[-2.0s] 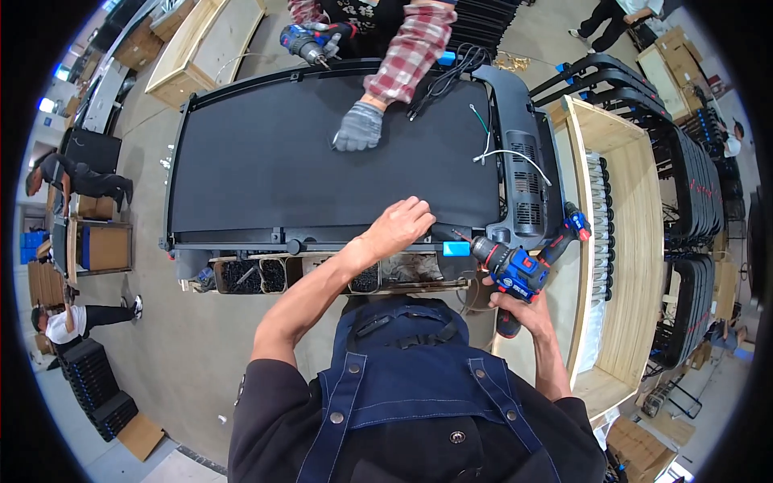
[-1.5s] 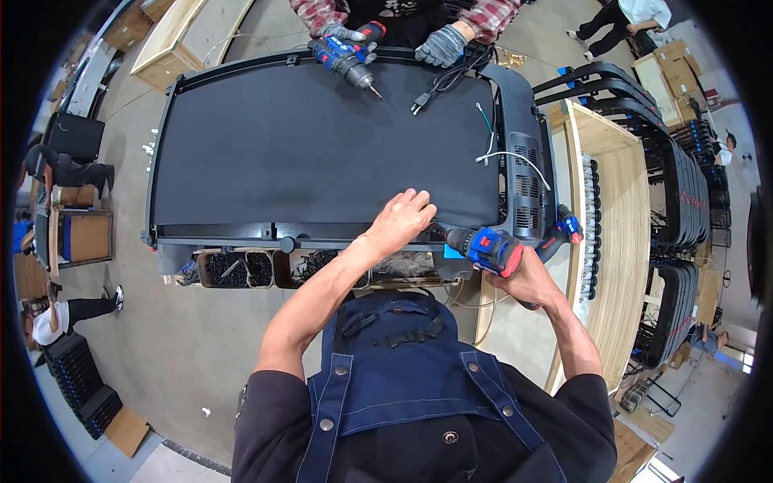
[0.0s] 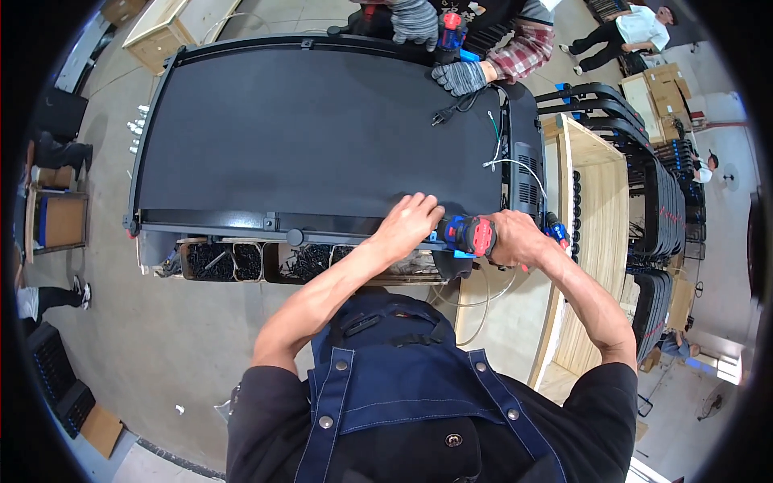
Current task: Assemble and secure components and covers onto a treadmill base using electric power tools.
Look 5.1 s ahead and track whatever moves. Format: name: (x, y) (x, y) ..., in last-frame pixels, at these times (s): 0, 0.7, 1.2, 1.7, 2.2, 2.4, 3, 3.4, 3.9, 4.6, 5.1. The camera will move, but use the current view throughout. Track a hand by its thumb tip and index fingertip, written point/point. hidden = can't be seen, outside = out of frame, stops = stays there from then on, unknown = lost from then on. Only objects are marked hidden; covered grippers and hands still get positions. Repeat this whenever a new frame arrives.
blue and red cordless drill with large chuck: (469, 234) (473, 248) (465, 289) (463, 290) (482, 283) (495, 259) (481, 246) (484, 255) (478, 244) (382, 289) (385, 266)
small screw: hidden hidden (388, 267) (400, 274) (424, 259) hidden hidden hidden hidden hidden hidden
left hand: (429, 227)/(435, 216) (349, 271)/(346, 268) (376, 269)/(381, 260) (383, 269)/(391, 268) (418, 254)/(428, 258) (446, 253)/(458, 261) (443, 247)/(457, 259) (462, 253)/(452, 239) (498, 244)/(495, 235) (270, 250)/(254, 231) (260, 230)/(258, 229)
right hand: (495, 248)/(485, 232) (497, 262)/(483, 239) (454, 316)/(457, 292) (450, 319)/(451, 298) (468, 311)/(473, 289) (493, 287)/(496, 265) (497, 264)/(489, 243) (500, 261)/(484, 240) (497, 261)/(495, 250) (387, 303)/(396, 288) (375, 278)/(389, 268)

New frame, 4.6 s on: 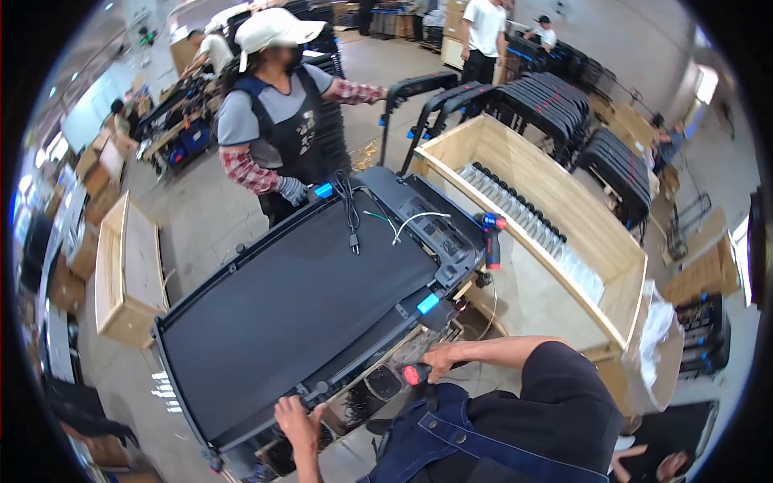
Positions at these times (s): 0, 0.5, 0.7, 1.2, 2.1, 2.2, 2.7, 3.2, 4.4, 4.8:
blue and red cordless drill with large chuck: (417, 374) (415, 360) (412, 363) hidden hidden hidden hidden (208, 457) stops
assembled treadmill base with motor cover and cord: (316, 308) (316, 308) (308, 310) (299, 344) (209, 473) (199, 475) (162, 446) outside outside hidden
left hand: (319, 407)/(299, 402) (303, 400)/(301, 400) (306, 403)/(300, 398) (261, 434)/(233, 419) unknown
right hand: (432, 381)/(431, 367) (417, 375)/(422, 360) (417, 379)/(416, 374) (354, 370)/(361, 362) (239, 440)/(248, 428) (240, 451)/(251, 440) (206, 462)/(220, 458) (159, 475)/outside (106, 446)/(110, 452) (133, 469)/(137, 470)

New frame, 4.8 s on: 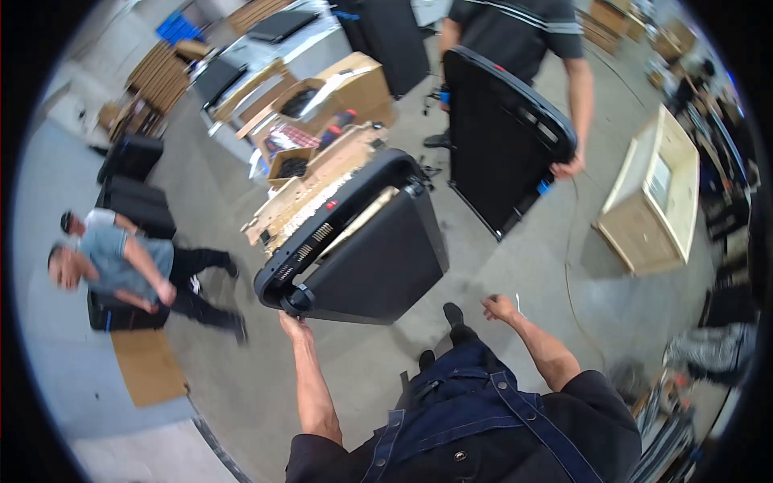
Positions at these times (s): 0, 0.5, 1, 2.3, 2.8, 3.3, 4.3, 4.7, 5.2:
assembled treadmill base with motor cover and cord: (362, 248) (402, 282) stops
black metal support bar: hidden (475, 445) outside outside outside outside hidden (673, 473) (667, 474)
left hand: (275, 307)/(282, 298) (421, 402)/(424, 398) (502, 431)/(501, 431) (621, 474)/(619, 467) outside outside unknown
right hand: (481, 299)/(482, 306) (487, 444)/(484, 446) outside outside outside outside unknown

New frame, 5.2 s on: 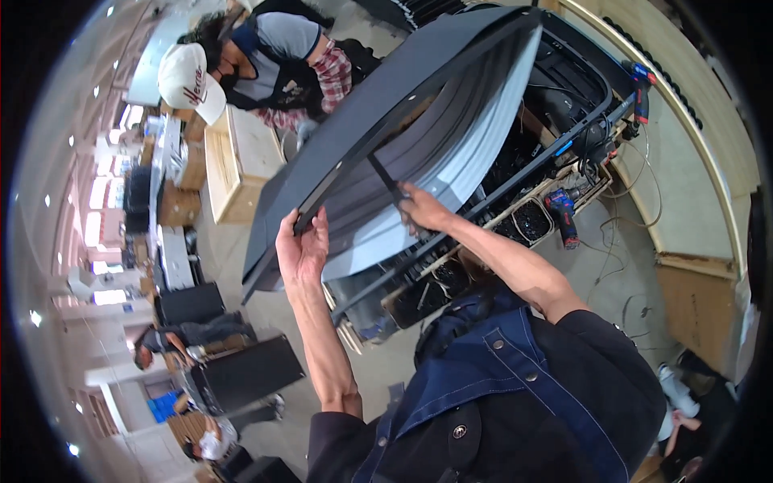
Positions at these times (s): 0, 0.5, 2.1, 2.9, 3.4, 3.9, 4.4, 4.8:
black metal support bar: (389, 186) (411, 204) hidden hidden hidden hidden hidden hidden
treadmill deck board with loose belt: (393, 151) (387, 157) (395, 186) (398, 182) (426, 166) (414, 169) stops
left hand: (293, 211)/(304, 202) (336, 231)/(345, 226) (375, 284)/(383, 283) (367, 298)/(374, 284) (356, 303)/(363, 290) (359, 298)/(377, 286) (478, 327)/(481, 333) (508, 312)/(508, 320)
right hand: (402, 204)/(397, 185) (411, 209)/(406, 202) (572, 116)/(579, 118) (581, 138)/(589, 131) (573, 146)/(581, 127) (609, 110)/(605, 104) (639, 122)/(636, 122) (634, 138)/(636, 138)

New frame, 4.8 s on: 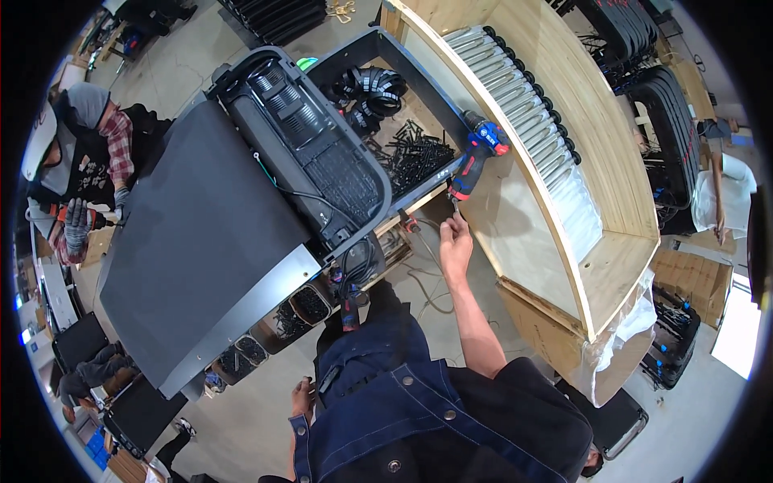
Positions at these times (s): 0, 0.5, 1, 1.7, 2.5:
compact blue and red power driver: (477, 152) (478, 147) (470, 121) stops
black power screwdriver: hidden hidden hidden (483, 190) (527, 310)
left hand: (304, 379)/(310, 380) (298, 370)/(304, 370) (298, 362)/(304, 362) (310, 371)/(314, 372) (242, 359)/(243, 361)
right hand: (445, 223)/(451, 217) (459, 175)/(480, 168) (481, 181)/(482, 179) (454, 192)/(461, 185) (524, 303)/(531, 273)

